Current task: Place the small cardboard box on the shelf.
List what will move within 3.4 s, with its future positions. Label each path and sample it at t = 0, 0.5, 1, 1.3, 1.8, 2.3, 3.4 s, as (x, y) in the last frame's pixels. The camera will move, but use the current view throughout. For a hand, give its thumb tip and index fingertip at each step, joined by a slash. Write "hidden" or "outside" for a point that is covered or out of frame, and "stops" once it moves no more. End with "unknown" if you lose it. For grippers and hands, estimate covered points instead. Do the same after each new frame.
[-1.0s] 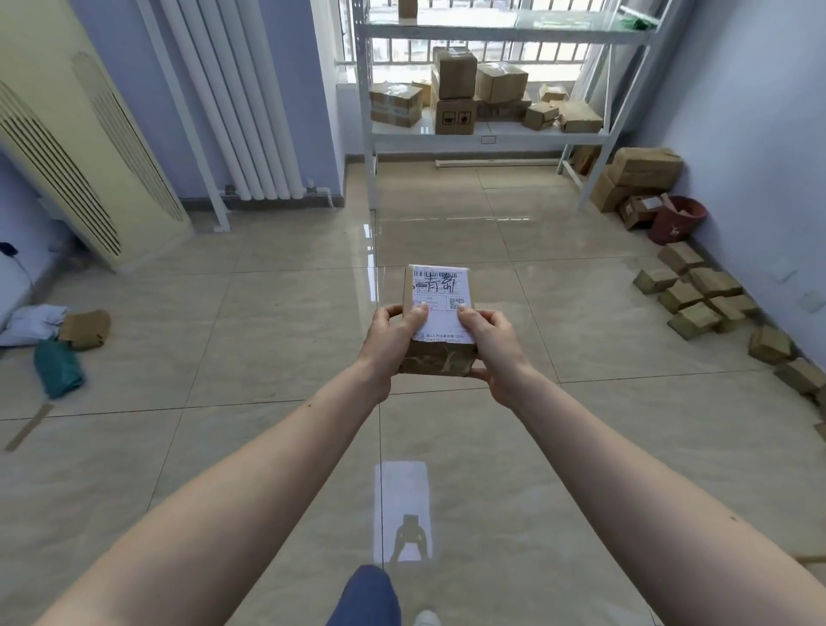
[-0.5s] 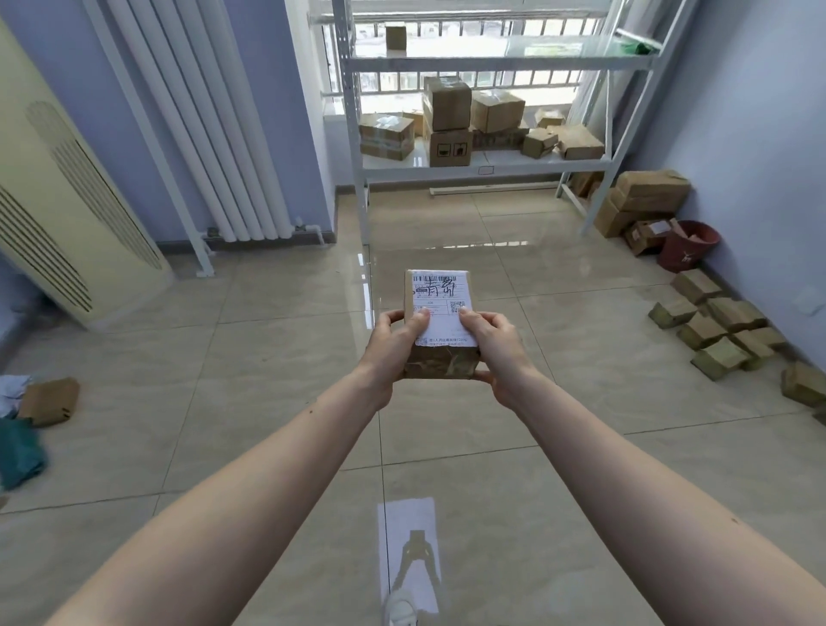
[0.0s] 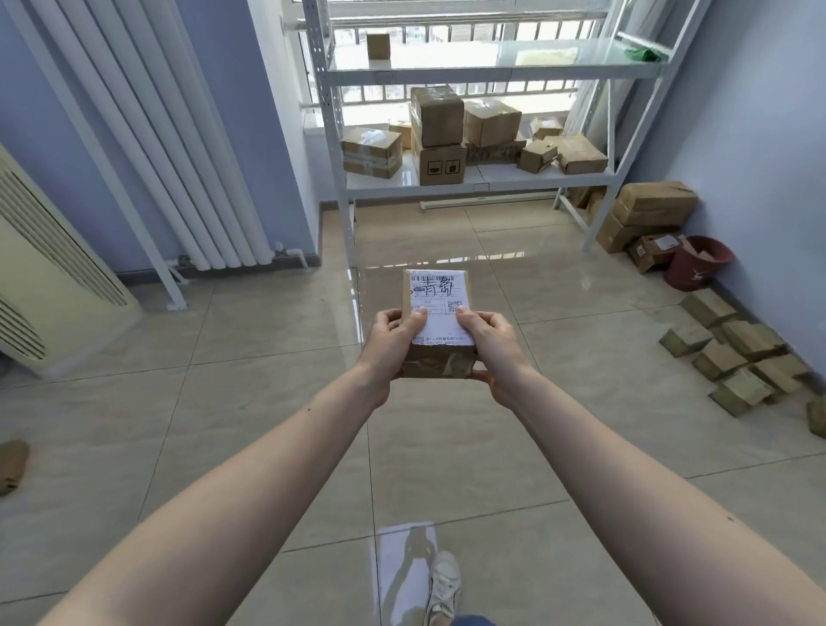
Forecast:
small cardboard box with white shipping label: (438, 324) (433, 216) (413, 133) (410, 100) (405, 43) outside outside
left hand: (423, 308)/(410, 313) (422, 200)/(412, 213) (404, 120)/(398, 129) (403, 92)/(398, 98) (403, 43)/(397, 41) outside outside
right hand: (457, 308)/(461, 317) (446, 201)/(450, 214) (424, 119)/(428, 133) (419, 87)/(424, 99) (413, 44)/(416, 45) outside outside

